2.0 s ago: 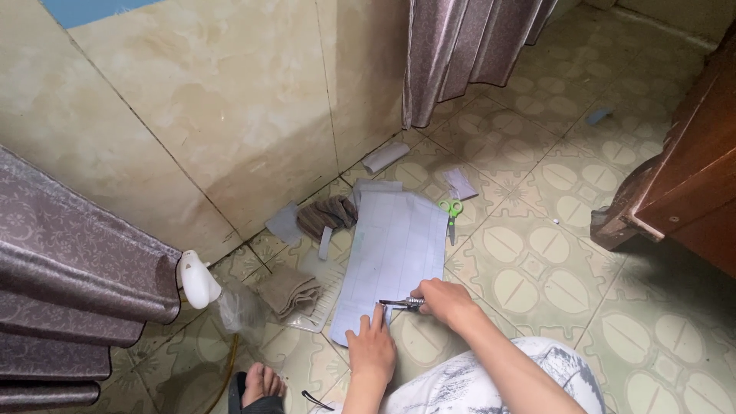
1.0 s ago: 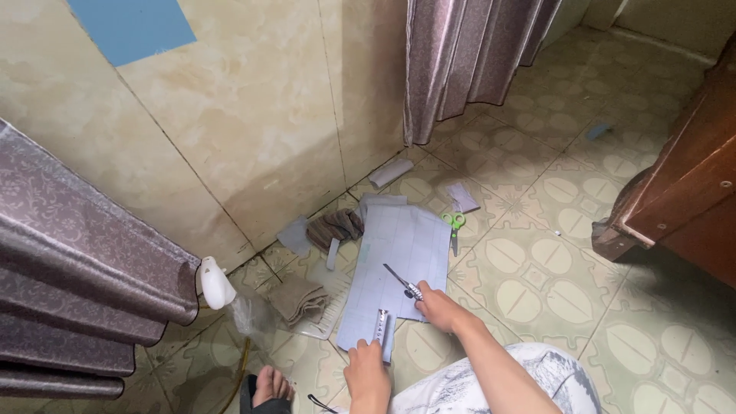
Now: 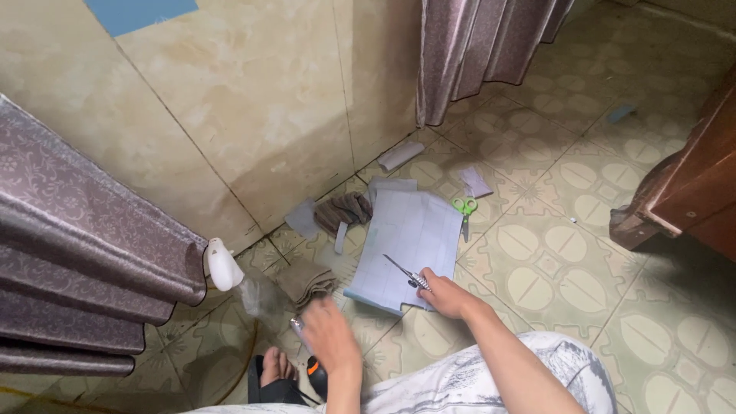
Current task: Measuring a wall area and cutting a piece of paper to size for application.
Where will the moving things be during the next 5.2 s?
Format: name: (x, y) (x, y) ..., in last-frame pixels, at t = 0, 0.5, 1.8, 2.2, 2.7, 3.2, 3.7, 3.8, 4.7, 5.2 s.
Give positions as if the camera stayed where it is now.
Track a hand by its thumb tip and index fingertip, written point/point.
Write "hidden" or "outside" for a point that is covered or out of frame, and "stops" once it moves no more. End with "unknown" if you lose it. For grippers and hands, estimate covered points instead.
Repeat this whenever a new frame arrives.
utility knife: (414, 278) (410, 303) (415, 287) (423, 285) (420, 285) (415, 288) stops
large gridded paper sheet: (407, 247) (413, 254) (464, 271) (459, 280) stops
white plastic scraper: (338, 275) (338, 275) (369, 293) (368, 297) (368, 295) (371, 294) (371, 293) (371, 292) (372, 291) (373, 299)
left hand: (334, 327)/(326, 310) (344, 307)/(327, 287) (352, 313)/(346, 290) (373, 332)/(349, 300) (389, 334)/(373, 297) (390, 334)/(380, 297) (390, 335)/(381, 297) (390, 335)/(381, 297) (389, 334)/(383, 297) (389, 345)/(384, 308)
right hand: (422, 291)/(422, 282) (417, 312)/(407, 307) (413, 297)/(408, 286) (422, 292)/(420, 288) (422, 294)/(417, 291) (419, 298)/(412, 295) stops

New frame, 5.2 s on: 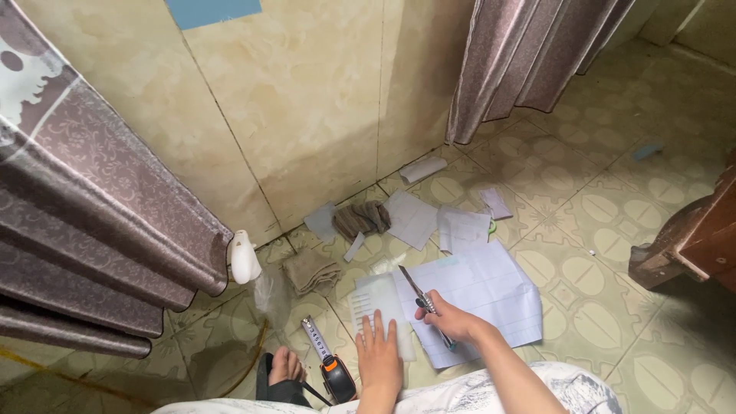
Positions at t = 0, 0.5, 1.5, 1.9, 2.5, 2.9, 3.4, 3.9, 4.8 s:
utility knife: (425, 304) (425, 305) (433, 297) (434, 287) stops
black and orange tape measure: (333, 370) (333, 370) (349, 350) (352, 346) (369, 349) (367, 331) (366, 299) (370, 295) (371, 292)
white plastic scraper: (381, 310) (389, 340) (390, 358) stops
left hand: (393, 358)/(390, 320) (399, 373)/(397, 365) (355, 359)/(340, 332) (362, 362)/(343, 327) (378, 366)/(366, 331) (375, 349)/(366, 322) (368, 319)/(366, 289) (372, 322)/(367, 291) (373, 316)/(363, 286)
right hand: (429, 318)/(422, 309) (429, 318)/(422, 303) (441, 320)/(437, 295) (418, 338)/(395, 313) (410, 337)/(401, 335) (421, 354)/(396, 293) (386, 339)/(382, 289) (402, 325)/(385, 284) (392, 333)/(385, 283)

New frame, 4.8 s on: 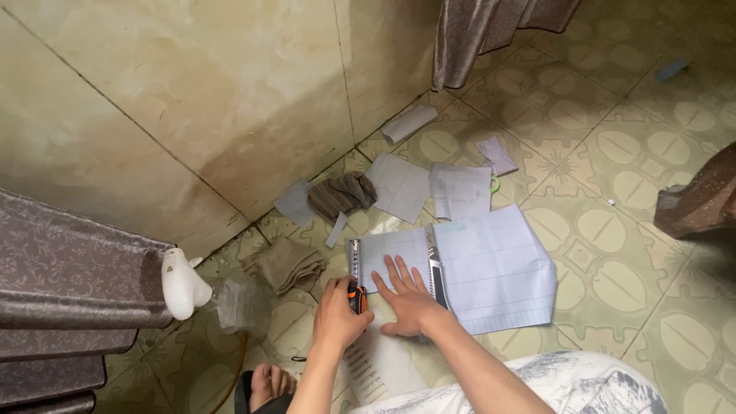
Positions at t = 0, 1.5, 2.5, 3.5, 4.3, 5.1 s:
left hand: (364, 314)/(349, 278) (365, 315)/(352, 288) (365, 306)/(355, 295) (362, 311)/(353, 299) (364, 311)/(347, 276) (365, 311)/(346, 276)

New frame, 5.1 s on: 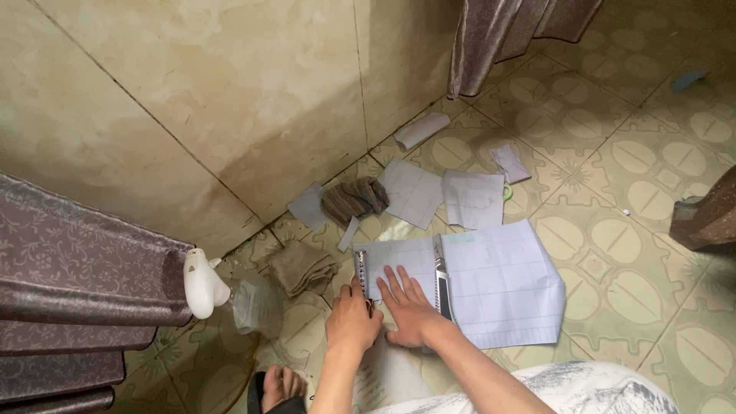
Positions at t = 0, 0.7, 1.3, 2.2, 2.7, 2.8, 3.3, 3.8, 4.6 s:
left hand: (373, 314)/(354, 279) (374, 322)/(353, 285) (374, 320)/(356, 285) (376, 321)/(356, 286) (375, 314)/(357, 283) (375, 314)/(358, 281) (376, 309)/(357, 280) (376, 313)/(357, 280) (328, 298)/(338, 277)
right hand: (393, 334)/(381, 278) (395, 335)/(373, 286) (394, 342)/(373, 286) (391, 354)/(373, 286) (391, 354)/(373, 286) (391, 354)/(373, 286) (390, 354)/(373, 287) (390, 354)/(373, 286) (395, 299)/(386, 266)

